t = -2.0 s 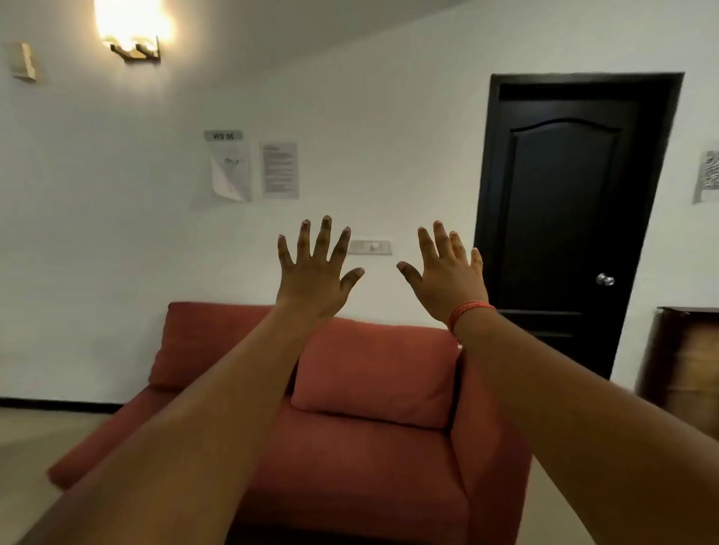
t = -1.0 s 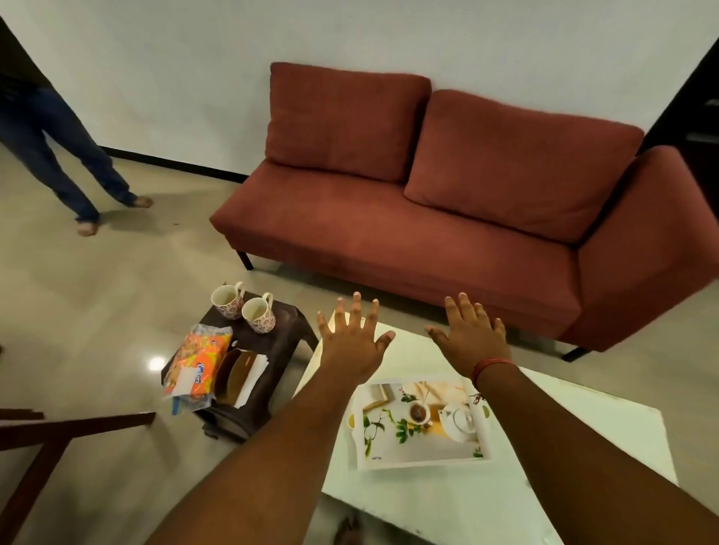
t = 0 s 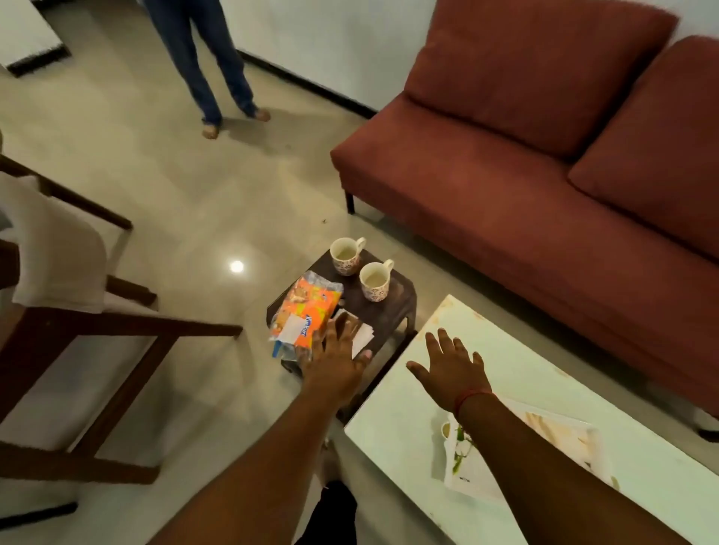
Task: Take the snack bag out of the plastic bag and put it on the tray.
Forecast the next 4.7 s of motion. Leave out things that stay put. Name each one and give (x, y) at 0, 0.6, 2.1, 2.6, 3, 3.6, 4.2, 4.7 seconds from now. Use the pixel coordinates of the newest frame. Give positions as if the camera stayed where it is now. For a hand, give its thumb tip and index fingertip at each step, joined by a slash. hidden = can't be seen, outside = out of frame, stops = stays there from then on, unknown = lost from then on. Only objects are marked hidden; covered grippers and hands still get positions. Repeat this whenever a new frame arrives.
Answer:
clear zip bag with blue seal: (304, 314) (304, 303) (616, 437) (695, 535) outside outside outside outside
left hand: (366, 348)/(347, 319) (276, 322)/(252, 331) (636, 504)/(615, 479) (691, 514)/outside outside outside outside outside
right hand: (409, 358)/(428, 330) (281, 329)/(290, 309) (596, 516)/(653, 476) outside outside outside outside outside

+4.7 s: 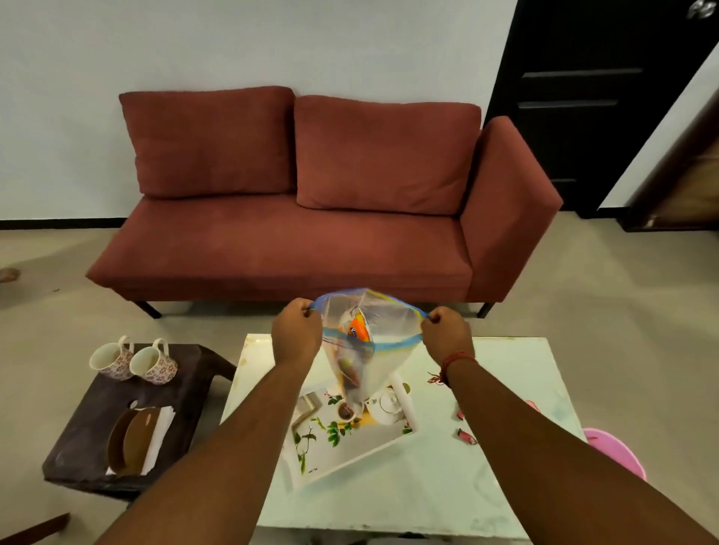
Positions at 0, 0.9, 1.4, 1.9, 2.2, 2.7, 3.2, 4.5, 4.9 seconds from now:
clear zip bag with blue seal: (365, 340) (403, 324) (341, 397) (293, 410) (283, 415) (324, 405) (360, 396) (303, 400) (366, 376)
orange Kurkure snack packet: hidden (378, 321) (388, 345) (382, 410) (373, 417) (384, 423) stops
orange Kurkure snack packet: hidden hidden (339, 391) (287, 408) (292, 412) (319, 405) (344, 389) (357, 400) (359, 404)
orange Kurkure snack packet: hidden hidden hidden (266, 429) (272, 439) hidden hidden (289, 416) (334, 391)
left hand: (313, 310)/(318, 315) (360, 291)/(367, 283) (284, 374)/(287, 369) (240, 400)/(243, 397) (236, 399)/(239, 394) (290, 385)/(292, 381) (317, 377)/(319, 373) (258, 385)/(263, 381) (324, 363)/(325, 358)
right hand: (425, 323)/(424, 328) (386, 331)/(379, 334) (423, 349)/(415, 343) (380, 418)/(380, 405) (363, 437)/(368, 423) (331, 419)/(325, 413) (358, 399)/(360, 396) (361, 392)/(354, 383) (340, 406)/(333, 394)

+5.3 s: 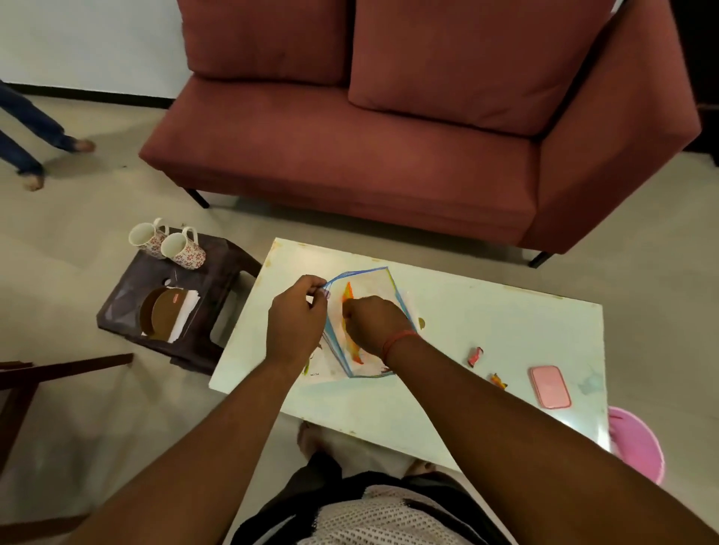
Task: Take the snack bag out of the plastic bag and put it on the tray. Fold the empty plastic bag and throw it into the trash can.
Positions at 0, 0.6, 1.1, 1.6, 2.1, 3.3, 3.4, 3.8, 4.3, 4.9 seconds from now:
clear zip bag with blue seal: (365, 318) (283, 321) (244, 312) (278, 312) (365, 291) (351, 253) (347, 241) (369, 241) (383, 267) (389, 235)
orange Kurkure snack packet: (352, 321) (352, 290) (343, 336) (329, 345) stops
left hand: (324, 287)/(323, 281) (231, 302)/(236, 303) (203, 295)/(205, 294) (240, 291)/(243, 289) (342, 275)/(345, 275) (294, 215)/(297, 225) (290, 206)/(297, 216) (320, 237)/(306, 204) (316, 241)/(317, 202) (347, 192)/(314, 148)
right hand: (350, 315)/(349, 314) (364, 280)/(366, 246) (333, 326)/(339, 301) (312, 282)/(314, 293) (385, 275)/(381, 268) (423, 207)/(460, 191) (412, 222)/(437, 218) (422, 236)/(428, 234) (444, 251)/(453, 216) (420, 225)/(407, 227)

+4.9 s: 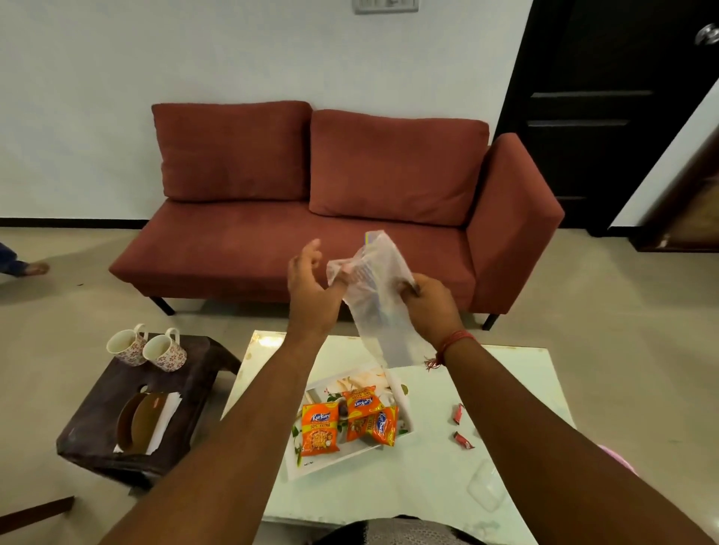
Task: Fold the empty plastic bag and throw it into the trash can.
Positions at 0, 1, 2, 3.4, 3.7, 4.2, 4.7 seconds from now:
clear zip bag with blue seal: (382, 294) (372, 307) (403, 311) (544, 339) (608, 383) (631, 440) (620, 466)
left hand: (351, 267)/(323, 241) (340, 290)/(344, 290) (383, 306)/(364, 266) (544, 340)/(535, 334) (614, 371)/(624, 380) (665, 427)/(631, 420) (611, 451)/(587, 421)
right hand: (401, 285)/(392, 289) (413, 289)/(401, 284) (423, 303)/(436, 279) (577, 344)/(569, 327) (632, 410)/(626, 382) (651, 455)/(656, 442) (613, 477)/(642, 464)

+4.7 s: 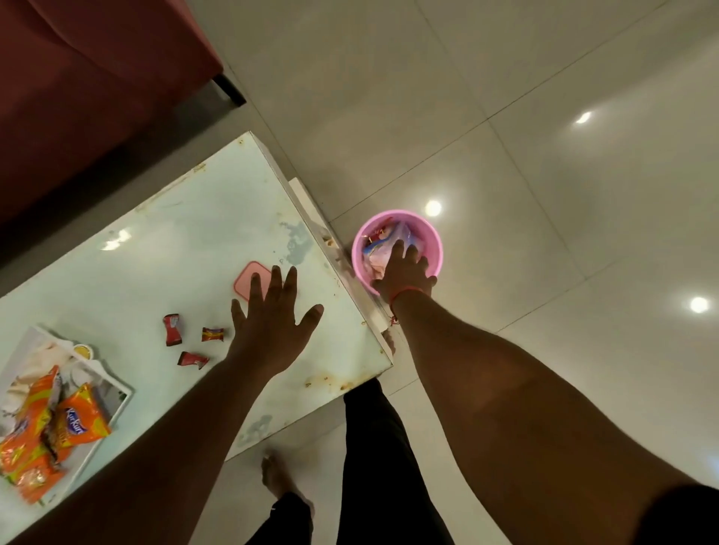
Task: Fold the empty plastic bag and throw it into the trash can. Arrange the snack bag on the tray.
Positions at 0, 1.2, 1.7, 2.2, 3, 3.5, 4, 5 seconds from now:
clear zip bag with blue seal: (389, 247) (355, 290) (355, 290) hidden hidden hidden hidden hidden
orange Kurkure snack packet: (78, 420) (78, 420) (78, 420) (78, 420) (78, 420) (78, 420) (67, 412) (25, 436)
orange Kurkure snack packet: (40, 399) (40, 399) (40, 399) (40, 399) (46, 351) (39, 348) stops
left hand: (317, 303)/(290, 264) outside outside outside (38, 395)/(32, 375) (20, 423)/(7, 408) (79, 444)/(56, 420) (75, 440)/(62, 419)
right hand: (371, 282)/(404, 237) outside outside (20, 431)/(18, 441) (30, 326)/(46, 319) (55, 382)/(67, 372) (84, 391)/(89, 383) (52, 389)/(57, 368)

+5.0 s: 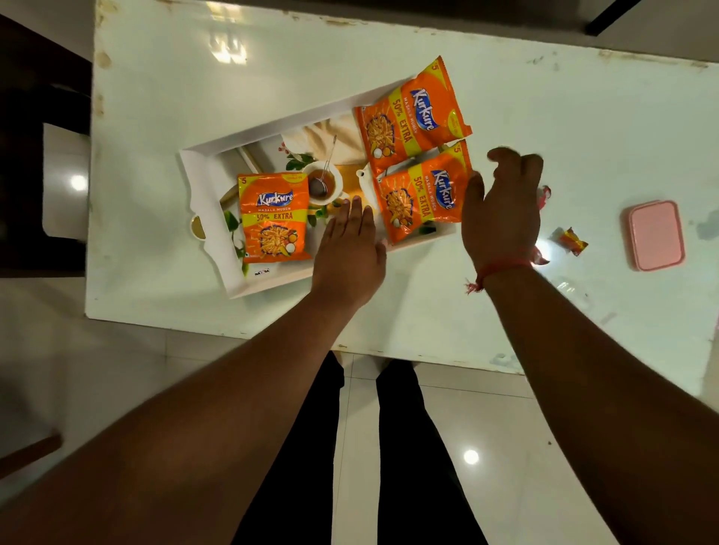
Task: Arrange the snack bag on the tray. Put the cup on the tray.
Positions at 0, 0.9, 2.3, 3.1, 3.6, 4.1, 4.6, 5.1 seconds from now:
orange Kurkure snack packet: (274, 217) (299, 219) (386, 173) stops
white floral mug: outside outside outside outside outside outside outside (272, 123)
white floral mug: outside outside outside outside outside outside (115, 105) (307, 217)
left hand: (379, 239)/(364, 206) (255, 205)/(266, 190) (358, 203)/(342, 178) (47, 155)/(19, 98) outside outside outside (265, 156)/(300, 126)
right hand: (476, 175)/(489, 155) (300, 178)/(296, 166) (403, 173)/(416, 143) (61, 156)/(98, 84) outside outside (57, 126)/(50, 35) (273, 245)/(301, 169)

